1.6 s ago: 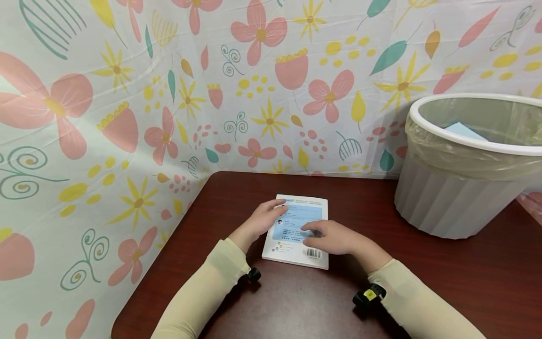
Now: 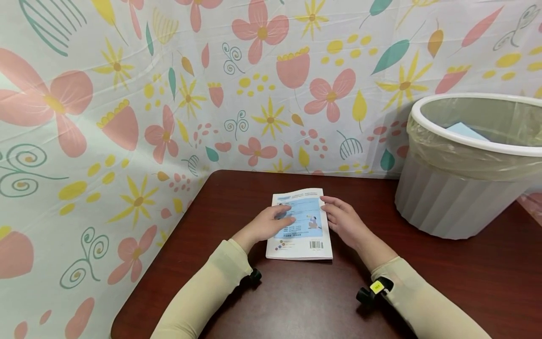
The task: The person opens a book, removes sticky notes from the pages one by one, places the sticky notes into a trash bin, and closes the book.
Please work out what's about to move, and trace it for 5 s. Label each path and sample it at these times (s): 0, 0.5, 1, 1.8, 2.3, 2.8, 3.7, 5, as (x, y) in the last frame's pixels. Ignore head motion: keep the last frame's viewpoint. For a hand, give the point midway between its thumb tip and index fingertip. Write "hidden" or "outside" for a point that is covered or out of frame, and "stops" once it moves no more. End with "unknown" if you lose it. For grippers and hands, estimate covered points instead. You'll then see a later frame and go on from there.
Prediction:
paperback book with blue-white back and green front cover: (300, 224) (298, 221) (299, 225) (331, 223) (375, 218) (373, 216) (328, 225) (320, 228)
right hand: (331, 201) (330, 203) (325, 212) (356, 201) (389, 190) (371, 181) (308, 202) (299, 212)

